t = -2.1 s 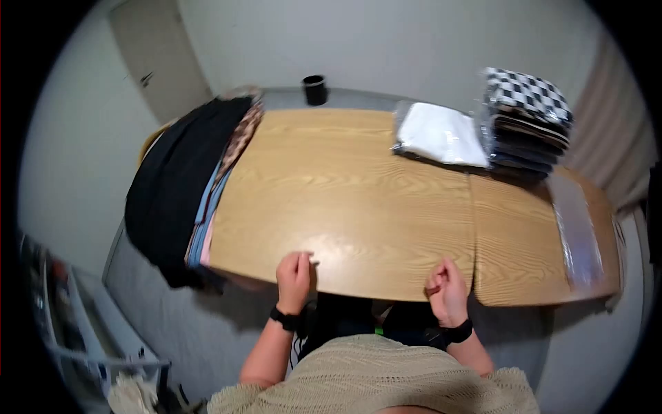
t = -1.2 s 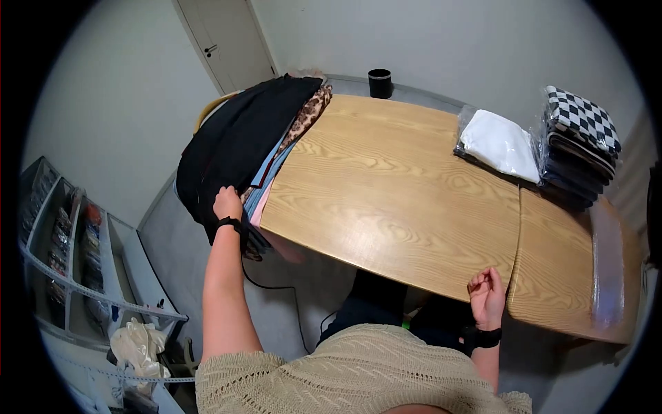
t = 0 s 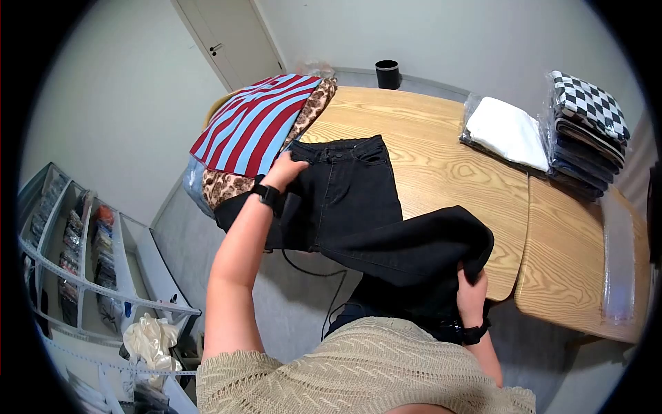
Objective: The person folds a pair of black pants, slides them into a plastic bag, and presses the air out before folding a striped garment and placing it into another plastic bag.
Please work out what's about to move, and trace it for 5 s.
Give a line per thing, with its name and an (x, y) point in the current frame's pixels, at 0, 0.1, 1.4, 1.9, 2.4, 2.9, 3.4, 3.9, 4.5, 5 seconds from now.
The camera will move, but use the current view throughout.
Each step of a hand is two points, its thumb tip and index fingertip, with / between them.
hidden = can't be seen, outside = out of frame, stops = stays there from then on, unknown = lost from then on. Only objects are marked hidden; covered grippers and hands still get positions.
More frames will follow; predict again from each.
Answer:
black pants: (346, 212) (349, 213) (220, 255) (241, 261) (251, 223) (253, 202) (255, 209) (263, 225) (252, 231) (181, 224)
left hand: (308, 160)/(292, 150) (301, 164)/(280, 156) (160, 239)/(166, 231) (186, 249)/(190, 239) (207, 223)/(209, 221) (275, 240)/(253, 206) (282, 245)/(262, 214) (232, 237)/(214, 216) (234, 232)/(226, 210) (124, 227)/(124, 208)
right hand: (460, 262)/(462, 258) (459, 262)/(461, 257) (335, 291)/(335, 275) (314, 235)/(312, 224) (285, 192)/(284, 187) (268, 208)/(268, 200) (269, 212)/(269, 207) (273, 209)/(271, 196) (278, 249)/(281, 204) (314, 268)/(316, 251)

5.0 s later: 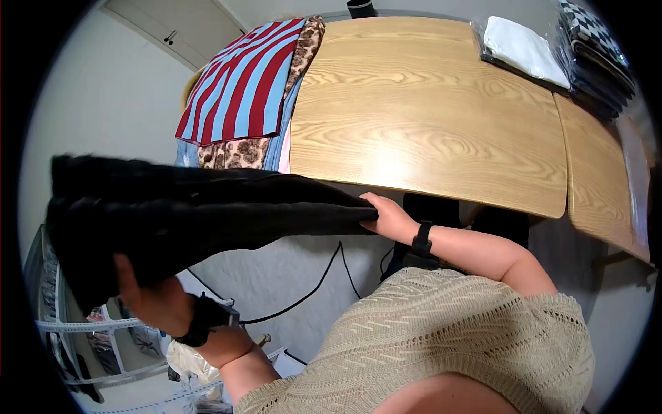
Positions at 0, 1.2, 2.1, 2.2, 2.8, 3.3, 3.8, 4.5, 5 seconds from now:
black pants: (191, 217) (449, 147) (473, 152) (478, 151) (497, 143) (492, 139) (491, 139) (485, 141) (483, 148)
left hand: (116, 256)/(111, 229) (265, 111)/(284, 110) (267, 127)/(279, 136) (269, 118)/(286, 121) (417, 158)/(421, 139) (469, 180)/(461, 156) (469, 175)/(474, 160) (430, 178)/(444, 164) (423, 175)/(425, 167)
right hand: (362, 220)/(360, 199) (602, 143)/(601, 131) (599, 174)/(601, 183) (610, 174)/(611, 179) (582, 167)/(581, 164) (500, 175)/(495, 164) (491, 188)/(492, 170) (482, 192)/(487, 184) (509, 191)/(513, 186)

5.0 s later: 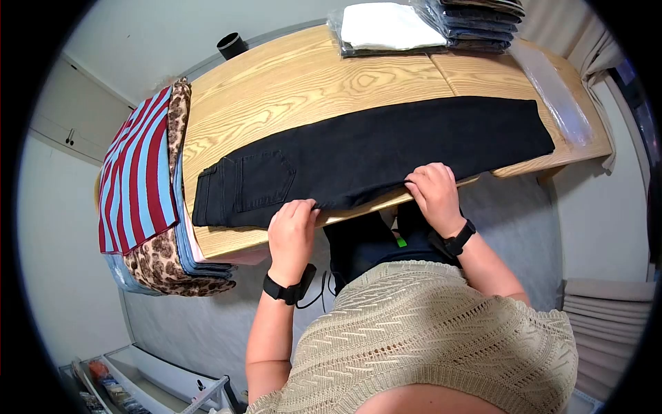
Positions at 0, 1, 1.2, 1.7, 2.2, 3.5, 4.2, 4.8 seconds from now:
black pants: (362, 155) (403, 144) (402, 147) (409, 145) (417, 139) (397, 144) (413, 137) (409, 134)
left hand: (313, 211)/(311, 203) (362, 204)/(356, 178) (361, 205)/(355, 178) (365, 202)/(357, 175) (389, 192)/(383, 164) unknown
right hand: (408, 184)/(411, 177) (479, 146)/(485, 147) (536, 141)/(546, 137) (548, 123)/(548, 115) (536, 124)/(528, 121) (512, 138)/(507, 122) (528, 132)/(529, 132) (504, 126)/(494, 126)

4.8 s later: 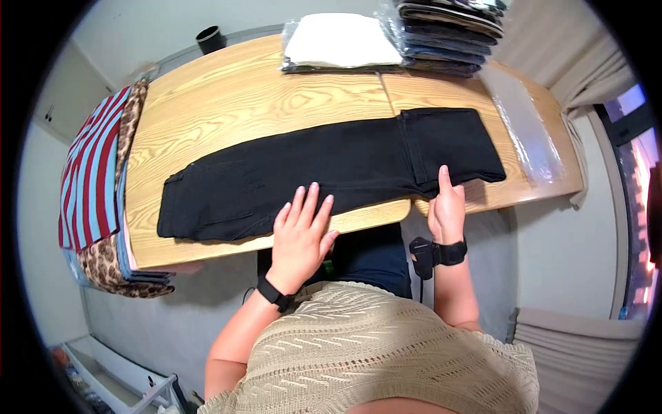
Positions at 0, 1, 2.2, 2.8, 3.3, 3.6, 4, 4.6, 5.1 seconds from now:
black pants: (326, 168) (271, 184) (348, 160) (343, 160) (340, 147) (339, 145) (343, 158) (331, 162) (335, 160)
left hand: (333, 230)/(330, 195) (262, 227)/(254, 201) (330, 187)/(329, 154) (324, 212)/(324, 167) (305, 191)/(298, 160) (299, 191)/(309, 158) (302, 198)/(343, 174) (291, 198)/(276, 166) (313, 216)/(337, 192)
right hand: (445, 163)/(434, 161) (326, 215)/(301, 182) (330, 209)/(324, 184) (404, 162)/(416, 151) (376, 104)/(377, 89) (389, 121)/(387, 104) (417, 158)/(426, 134) (395, 174)/(395, 156) (422, 175)/(420, 155)

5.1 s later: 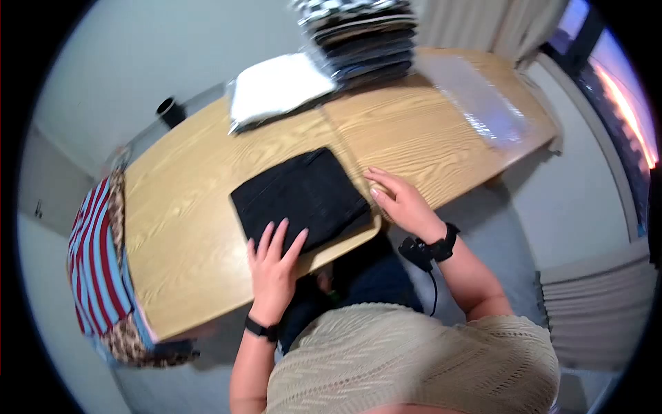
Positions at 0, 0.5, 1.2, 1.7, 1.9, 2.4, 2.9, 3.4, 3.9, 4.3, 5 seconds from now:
black pants: (300, 199) (300, 199) (300, 199) (300, 199) (300, 199) (300, 199) (298, 208) (295, 204) (300, 193) (333, 191) (281, 241)
clear plastic bag: (477, 99) (477, 99) (477, 97) (419, 144) (323, 216) (241, 232) (189, 247) (186, 255) (186, 255) (186, 255) (187, 244)
left hand: (290, 257)/(303, 231) (287, 258)/(302, 232) (288, 260)/(301, 233) (295, 266)/(280, 225) (246, 273)/(222, 225) (184, 281)/(172, 265) (148, 290)/(131, 277) (300, 260)/(306, 222) (322, 249)/(320, 212) (229, 308)/(214, 284) (210, 294)/(195, 264)
right hand: (374, 190)/(368, 172) (476, 122)/(479, 118) (490, 103)/(485, 109) (386, 160)/(383, 165) (279, 241)/(279, 240) (337, 188)/(337, 175) (337, 202)/(358, 212) (356, 187)/(341, 198) (322, 204)/(332, 181) (378, 173)/(364, 160) (329, 206)/(305, 201)

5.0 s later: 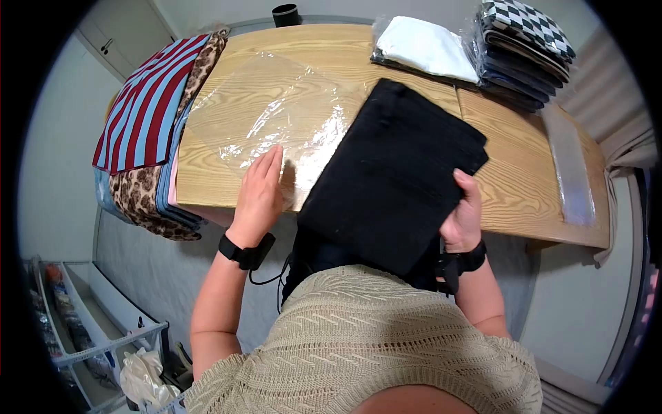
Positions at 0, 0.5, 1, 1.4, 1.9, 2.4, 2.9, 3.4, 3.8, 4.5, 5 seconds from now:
black pants: (393, 174) (344, 193) (347, 158) (316, 157) (301, 146) (282, 132) (263, 107) (260, 103) (255, 104) (267, 104) (348, 124)
clear plastic bag: (279, 124) (280, 117) (274, 123) (277, 124) (277, 127) (278, 124) (274, 144) (273, 142) (279, 147) (290, 146) (355, 181)
left hand: (274, 183)/(282, 146) (265, 190)/(282, 149) (273, 195)/(287, 154) (323, 249)/(345, 233) (369, 226)/(350, 190) (348, 204)/(332, 175) (355, 244)/(331, 208) (353, 243)/(332, 209) (318, 265)/(322, 244) (234, 150)/(235, 159) (289, 166)/(287, 167)
right hand: (459, 171)/(438, 154) (384, 151)/(369, 153) (389, 130)/(376, 126) (360, 143)/(343, 141) (346, 129)/(328, 131) (325, 117)/(308, 121) (294, 96)/(281, 102) (292, 81)/(290, 94) (281, 188)/(276, 188) (334, 99)/(342, 105) (420, 157)/(424, 164)

